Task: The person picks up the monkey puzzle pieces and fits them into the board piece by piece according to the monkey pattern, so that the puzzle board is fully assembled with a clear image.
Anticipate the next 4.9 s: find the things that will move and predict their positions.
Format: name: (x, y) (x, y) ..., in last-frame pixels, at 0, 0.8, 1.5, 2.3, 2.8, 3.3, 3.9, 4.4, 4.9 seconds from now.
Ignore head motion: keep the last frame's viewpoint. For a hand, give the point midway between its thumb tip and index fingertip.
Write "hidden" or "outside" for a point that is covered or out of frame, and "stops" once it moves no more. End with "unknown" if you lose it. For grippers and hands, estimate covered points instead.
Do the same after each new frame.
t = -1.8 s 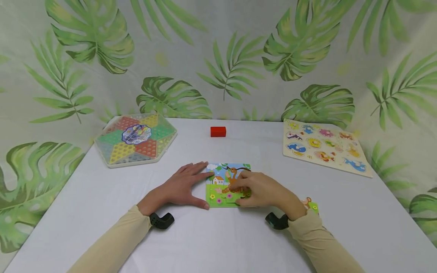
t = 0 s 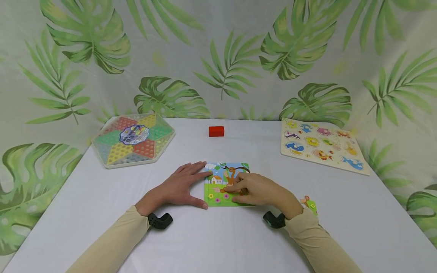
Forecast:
right hand: (231, 195) (234, 194) (235, 193) (252, 191) (269, 187) (277, 187) (287, 187) (289, 190) (293, 196)

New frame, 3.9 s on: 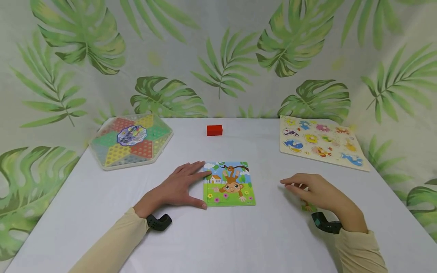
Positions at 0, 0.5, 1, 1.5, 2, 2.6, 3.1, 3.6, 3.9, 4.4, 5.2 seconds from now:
puzzle piece with monkey arm and yellow flower: (308, 205) (308, 205) (308, 205) (308, 202) (308, 199) (306, 196) (302, 192) (302, 195) (297, 199) (296, 198) (287, 188)
right hand: (286, 185) (288, 188) (293, 194) (300, 196) (299, 193) (301, 197) (295, 193) (299, 194) (299, 193) (295, 199) (288, 187)

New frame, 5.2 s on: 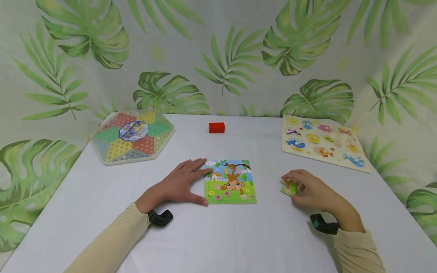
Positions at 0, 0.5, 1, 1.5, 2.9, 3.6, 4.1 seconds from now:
puzzle piece with monkey arm and yellow flower: (290, 187) (280, 184) (267, 184) (261, 185) (249, 192) stops
right hand: (289, 187) (281, 186) (270, 188) (264, 189) (255, 197) (252, 198) (249, 198)

